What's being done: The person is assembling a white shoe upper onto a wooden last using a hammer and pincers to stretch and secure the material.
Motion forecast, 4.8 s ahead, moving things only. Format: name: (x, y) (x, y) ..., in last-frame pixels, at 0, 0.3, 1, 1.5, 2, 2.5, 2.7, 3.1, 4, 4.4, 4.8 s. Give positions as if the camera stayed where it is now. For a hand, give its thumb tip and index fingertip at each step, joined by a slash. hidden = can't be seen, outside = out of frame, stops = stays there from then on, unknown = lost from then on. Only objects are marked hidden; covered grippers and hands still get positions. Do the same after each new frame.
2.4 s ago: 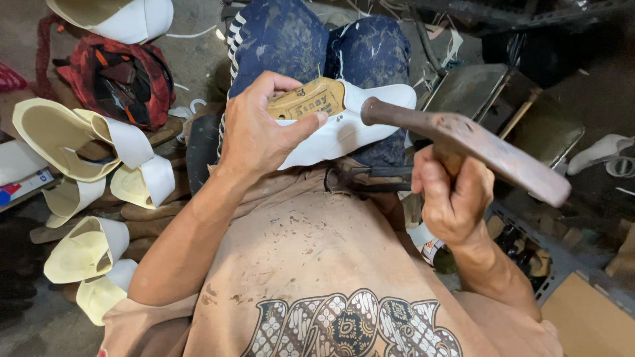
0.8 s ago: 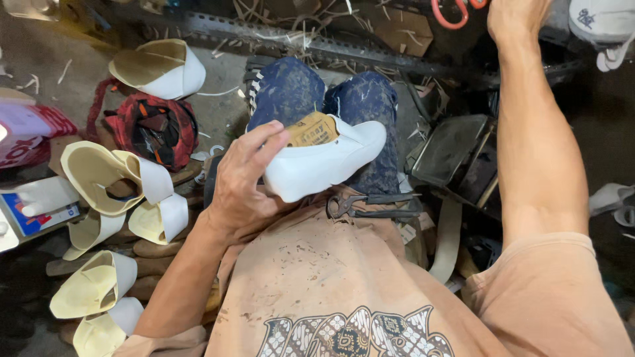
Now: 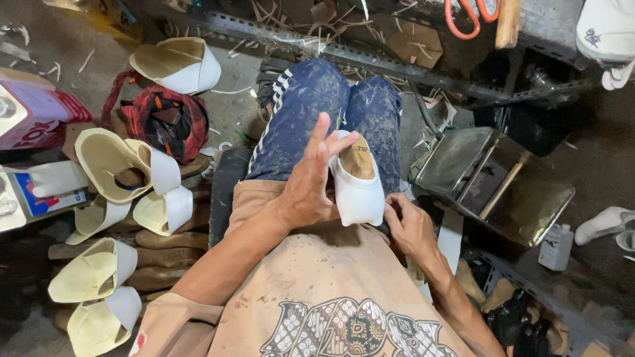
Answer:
white shoe on wooden last: (357, 180) (349, 168) (347, 99) (350, 88) (357, 75) (358, 90) (359, 89) (365, 90) (359, 96) (357, 103) (364, 90)
metal pincers with dark handles: (390, 204) (408, 209) (348, 155) (350, 131) (351, 112) (344, 135) (344, 134) (348, 149) (375, 143) (371, 144) (375, 123)
left hand: (371, 206)/(322, 149) (367, 201)/(349, 144) (321, 131)/(320, 107) (326, 115)/(324, 87) (328, 98)/(328, 72) (317, 119)/(331, 84) (332, 128)/(334, 71) (343, 101)/(344, 80) (330, 131)/(332, 87) (338, 135)/(350, 107) (338, 116)/(349, 87)
right hand: (387, 210)/(388, 207) (421, 213)/(389, 205) (354, 182)/(353, 158) (351, 164)/(345, 158) (353, 147)/(354, 151) (346, 162)/(347, 160) (345, 161)/(346, 158) (349, 174)/(349, 172) (377, 172)/(381, 163) (383, 166)/(389, 157) (386, 146)/(391, 138)

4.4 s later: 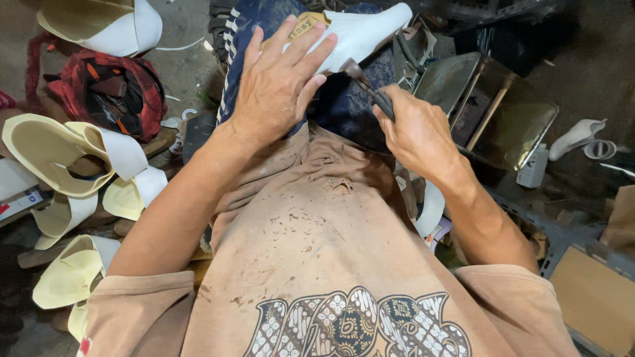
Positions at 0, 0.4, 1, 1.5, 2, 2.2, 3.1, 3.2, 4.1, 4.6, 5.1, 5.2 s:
white shoe on wooden last: (342, 40) (349, 21) (351, 31) (351, 25) (344, 31) (349, 34) (353, 51) (353, 53) (352, 44) (356, 52) (349, 47) (352, 48)
metal pincers with dark handles: (369, 89) (370, 68) (364, 90) (378, 82) (368, 81) (379, 91) (390, 72) (393, 72) (423, 123) (382, 101) (392, 83) (385, 108)
left hand: (323, 84)/(334, 45) (321, 59)/(331, 18) (336, 76)/(337, 14) (336, 49)/(332, 21) (324, 58)/(339, 6) (331, 69)/(347, 14) unknown
right hand: (378, 115)/(382, 103) (379, 90)/(383, 80) (374, 116)/(375, 100) (380, 110)/(390, 55) (364, 102)/(384, 57) (393, 117)/(390, 86) (397, 90)/(406, 88) (396, 85)/(405, 85) (433, 120)/(399, 122) (385, 126)/(380, 125) (401, 107)/(409, 89) (402, 134)/(393, 122)

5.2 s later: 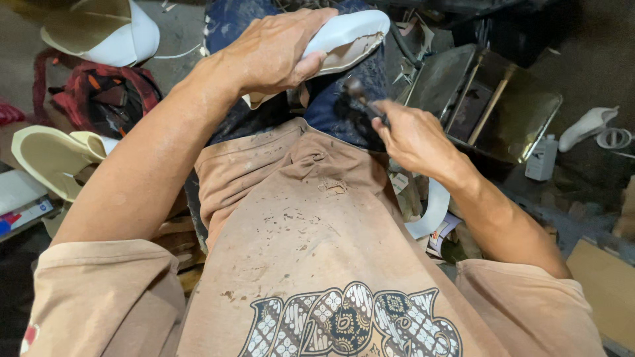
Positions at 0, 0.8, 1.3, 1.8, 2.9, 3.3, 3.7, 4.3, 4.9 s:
white shoe on wooden last: (327, 46) (330, 45) (334, 51) (332, 49) (342, 46) (335, 53) (337, 48) (345, 53) (338, 54)
metal pincers with dark handles: (367, 104) (373, 64) (368, 80) (366, 88) (360, 91) (362, 96) (366, 82) (358, 104) (346, 157)
left hand: (316, 69)/(334, 33) (321, 67)/(319, 43) (327, 77)/(325, 53) (338, 73)/(337, 34) (340, 72)/(350, 39) (346, 73)/(342, 43) (343, 64)/(350, 37) (352, 77)/(352, 49) (355, 66)/(344, 51)
right hand: (385, 129)/(377, 118) (383, 88)/(392, 81) (375, 98)/(380, 101) (370, 109)/(384, 111) (372, 103)/(377, 104) (369, 112)/(384, 111) (382, 98)/(384, 92) (369, 113)/(375, 114) (395, 111)/(385, 95)

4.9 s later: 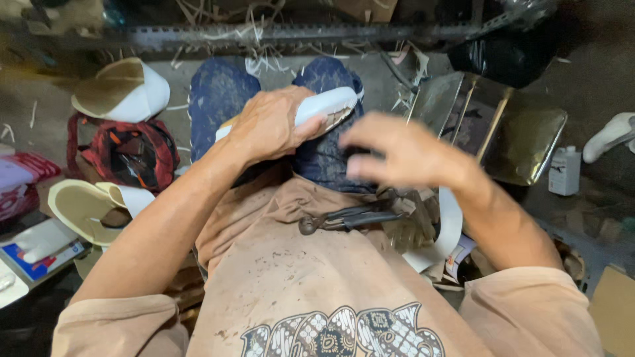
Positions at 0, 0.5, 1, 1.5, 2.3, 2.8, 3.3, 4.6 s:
white shoe on wooden last: (308, 111) (281, 118) (279, 124) (283, 121) (291, 127) (288, 123) (286, 126) (312, 153)
hammer with wooden handle: hidden hidden (374, 112) (390, 104) (315, 147) (284, 157) (345, 132) (430, 131)
left hand: (324, 122)/(315, 106) (297, 127)/(314, 101) (301, 125)/(318, 106) (303, 128)/(320, 106) (294, 95)/(309, 102) (289, 96)/(311, 99) (289, 95)/(311, 101) (304, 198)/(296, 137)

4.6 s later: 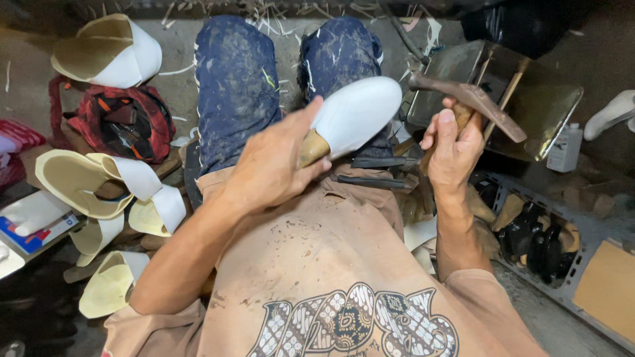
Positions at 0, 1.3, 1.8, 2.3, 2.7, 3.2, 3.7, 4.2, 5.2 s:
white shoe on wooden last: (337, 124) (323, 80) (325, 81) (326, 84) (326, 87) (328, 84) (325, 80) (325, 82) (298, 86)
hammer with wooden handle: (464, 104) (393, 115) (421, 102) (426, 79) (394, 17) outside outside (464, 66) outside
left hand: (327, 173)/(320, 106) (319, 123)/(298, 65) (319, 119)/(294, 63) (323, 127)/(299, 70) (323, 130)/(299, 71) (322, 127)/(300, 73) (317, 123)/(297, 69) (319, 120)/(297, 69) (307, 131)/(301, 112)
right hand: (450, 118)/(447, 110) (371, 133)/(384, 113) (397, 113)/(405, 99) (396, 95)/(405, 77) (372, 48)/(394, 47) (408, 13)/(411, 13) (431, 27)/(439, 33) (434, 81)/(439, 74) unknown

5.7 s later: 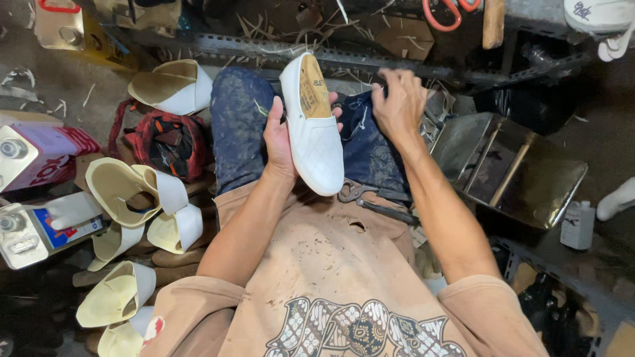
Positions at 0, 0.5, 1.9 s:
white shoe on wooden last: (313, 124) (313, 134) (336, 163)
left hand: (276, 103)/(325, 95) (271, 116)/(327, 108) (335, 196)/(348, 157)
right hand: (384, 83)/(386, 70) (384, 91)/(381, 87) (369, 106)/(360, 90)

